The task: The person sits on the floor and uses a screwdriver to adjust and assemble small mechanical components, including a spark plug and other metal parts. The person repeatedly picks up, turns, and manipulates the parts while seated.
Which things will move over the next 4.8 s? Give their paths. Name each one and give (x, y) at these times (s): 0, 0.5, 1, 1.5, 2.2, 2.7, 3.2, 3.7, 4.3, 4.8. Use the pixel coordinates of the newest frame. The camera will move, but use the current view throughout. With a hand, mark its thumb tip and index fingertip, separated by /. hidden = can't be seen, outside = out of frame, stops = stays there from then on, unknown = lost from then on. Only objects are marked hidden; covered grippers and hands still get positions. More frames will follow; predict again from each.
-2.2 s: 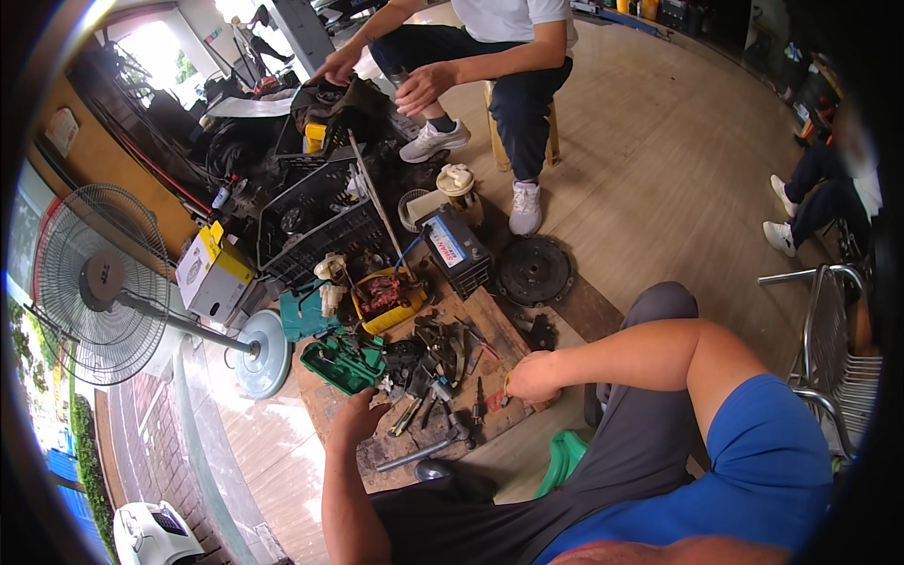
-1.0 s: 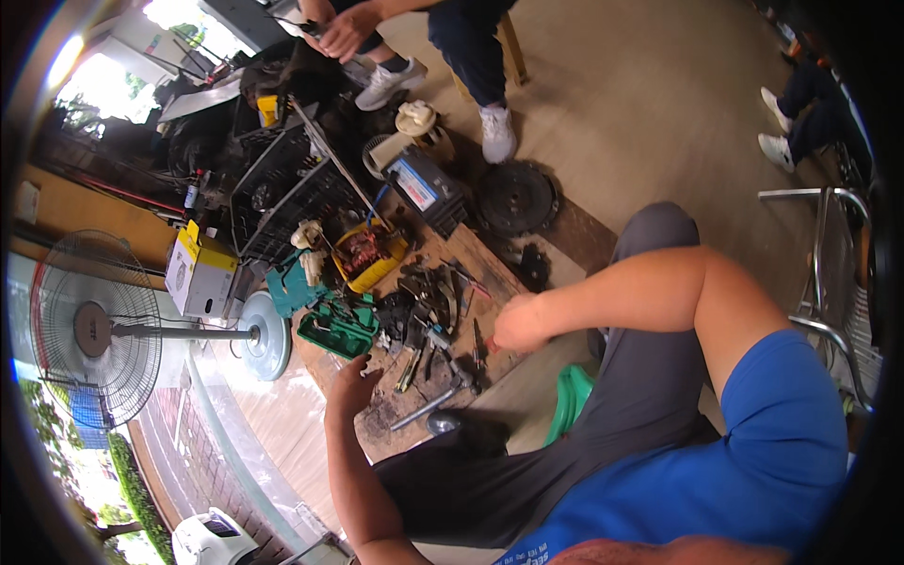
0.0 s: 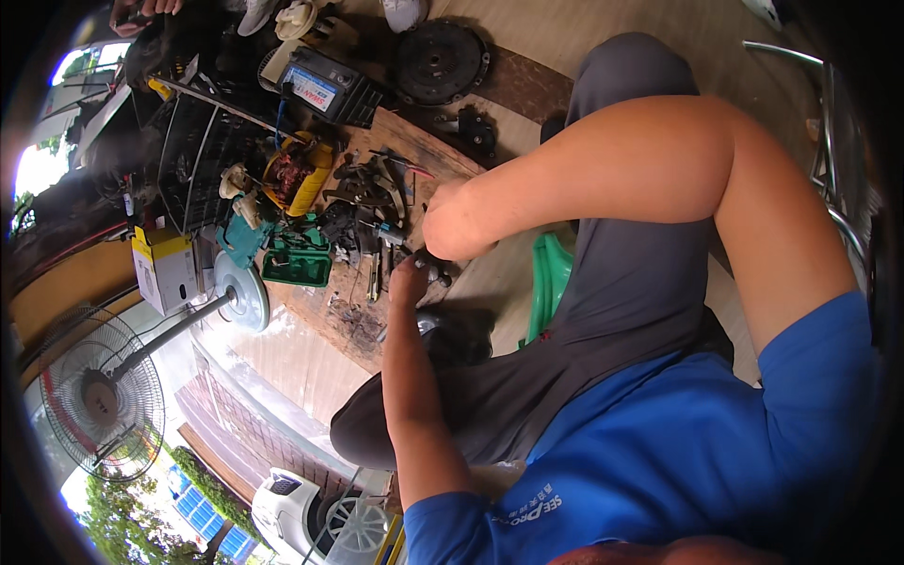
small motor armature with metal shaft and copper windings: (432, 239) (433, 238) (433, 230) (430, 241) (351, 252) (218, 315) (236, 199) (291, 157) (345, 139) (354, 233)
left hand: (429, 265)/(417, 256) (437, 245)/(427, 246) (449, 239)/(432, 245) (440, 234)/(433, 249) (366, 265)/(357, 271) (235, 244)/(243, 229) (262, 168)/(271, 160) (309, 131)/(313, 127) (382, 124)/(381, 98) (402, 213)/(391, 177)
right hand: (480, 237)/(472, 236) (479, 241)/(478, 240) (489, 249)/(489, 245) (490, 255)/(483, 254) (339, 211)/(317, 174) (373, 223)/(358, 197) (407, 185)/(369, 161) (427, 167)/(404, 139) (470, 132)/(446, 93) (479, 189)/(451, 165)

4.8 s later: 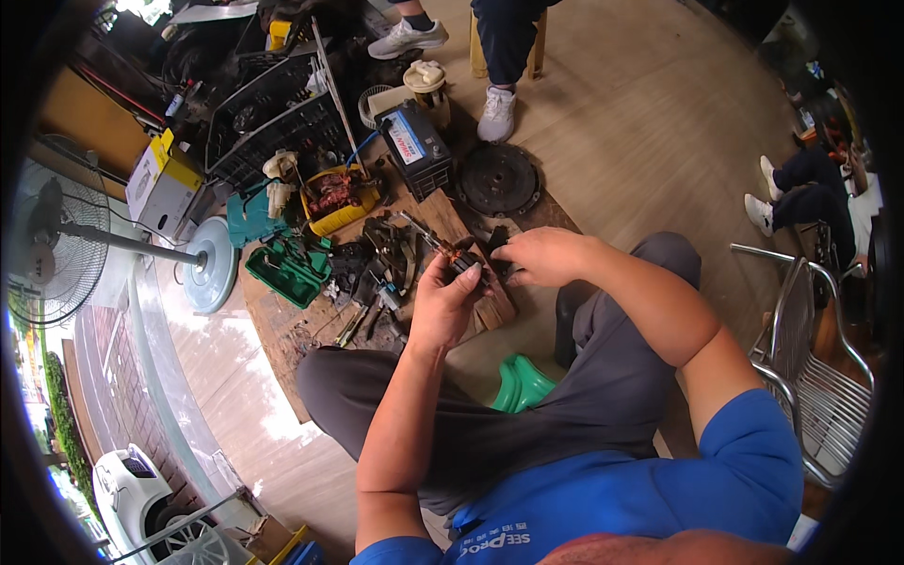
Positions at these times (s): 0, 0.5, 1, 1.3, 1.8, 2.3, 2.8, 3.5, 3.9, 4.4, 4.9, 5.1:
small motor armature with metal shaft and copper windings: (455, 257) (476, 251) (496, 243) (496, 239) (477, 241) (480, 239) (480, 238) (477, 240) (475, 240) (477, 241) stops
left hand: (476, 267)/(471, 240) (489, 267)/(485, 248) (503, 252)/(505, 231) (502, 251)/(502, 232) (482, 251)/(487, 232) (487, 248)/(492, 230) (494, 251)/(483, 233) (498, 254)/(478, 235) (498, 255)/(479, 236) (486, 252)/(481, 238) stops
right hand: (518, 283)/(502, 258) (508, 259)/(494, 236) (514, 237)/(504, 223) (513, 234)/(504, 222) (494, 221)/(486, 213) (498, 207)/(488, 206) (495, 219)/(487, 215) (499, 211)/(487, 210) (500, 208)/(488, 210) (493, 216)/(484, 216) stops

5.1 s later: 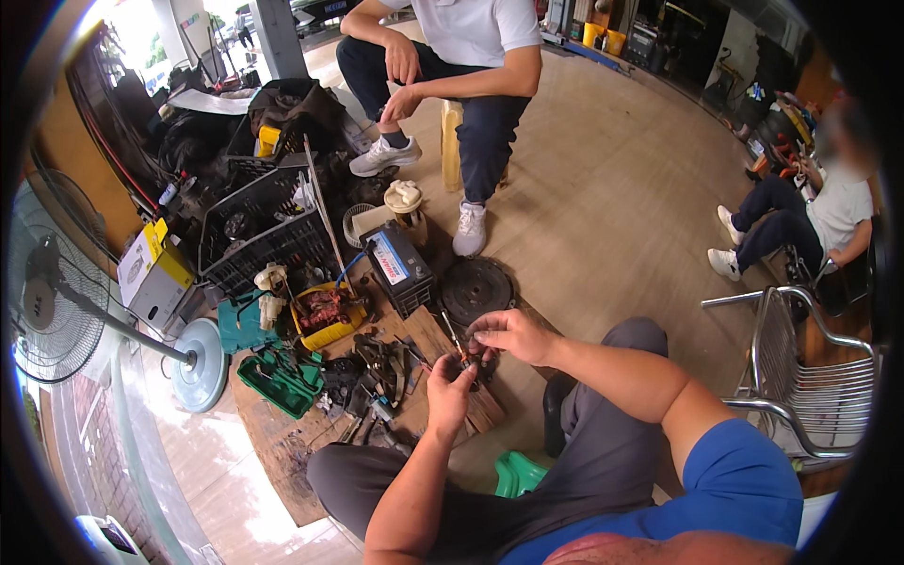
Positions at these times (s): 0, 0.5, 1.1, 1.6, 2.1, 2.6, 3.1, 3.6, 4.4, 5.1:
left hand: (471, 365)/(467, 354) (470, 363)/(469, 350) (469, 361)/(470, 346) (472, 366)/(473, 353) (472, 366)/(468, 354) (480, 363)/(471, 352) (481, 361)/(475, 349) (486, 365)/(476, 353) (493, 371)/(473, 355) (480, 364)/(476, 349)
right hand: (477, 336)/(467, 336) (481, 324)/(472, 327) (482, 336)/(473, 329) (476, 343)/(467, 340) (475, 343)/(467, 337) (478, 336)/(471, 335) (479, 333)/(472, 333) (481, 342)/(479, 339) (484, 353)/(487, 348) (483, 347)/(478, 341)

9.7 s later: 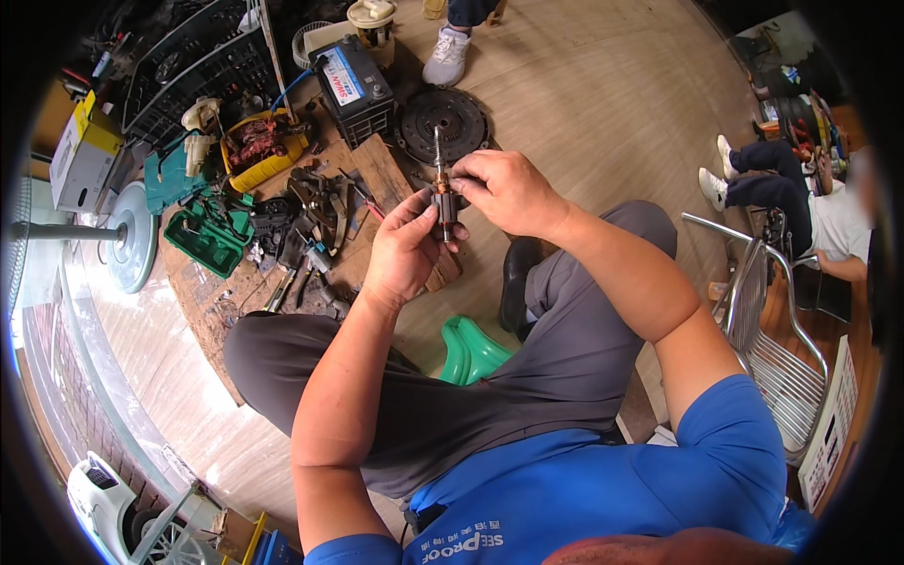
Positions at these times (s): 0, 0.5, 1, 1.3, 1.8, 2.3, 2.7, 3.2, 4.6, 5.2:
left hand: (432, 205)/(449, 188) (443, 211)/(450, 189) (439, 209)/(451, 188) (444, 211)/(449, 188) (453, 211)/(446, 190) (458, 213)/(445, 190) (470, 223)/(444, 192) (466, 230)/(447, 197) (464, 224)/(442, 202) (453, 214)/(449, 199)
right hand: (460, 182)/(458, 175) (456, 184)/(457, 176) (459, 183)/(455, 175) (459, 185)/(455, 177) (485, 144)/(469, 160) (496, 137)/(471, 165) (485, 155)/(462, 176) (477, 189)/(457, 198) (465, 189)/(461, 181) (479, 152)/(462, 166)

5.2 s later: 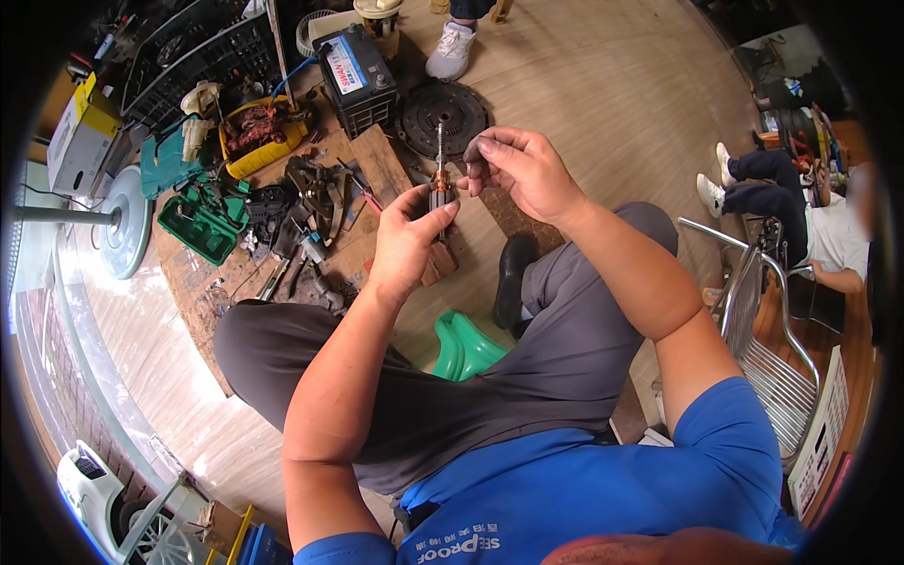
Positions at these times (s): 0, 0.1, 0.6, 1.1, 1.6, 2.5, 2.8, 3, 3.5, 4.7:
right hand: (484, 143)/(466, 157) (490, 138)/(471, 156) (501, 126)/(475, 153) (502, 124)/(474, 151) (514, 109)/(480, 140) (520, 107)/(477, 143) (520, 107)/(475, 144) (522, 104)/(479, 140) (524, 104)/(477, 142) (511, 113)/(467, 153)

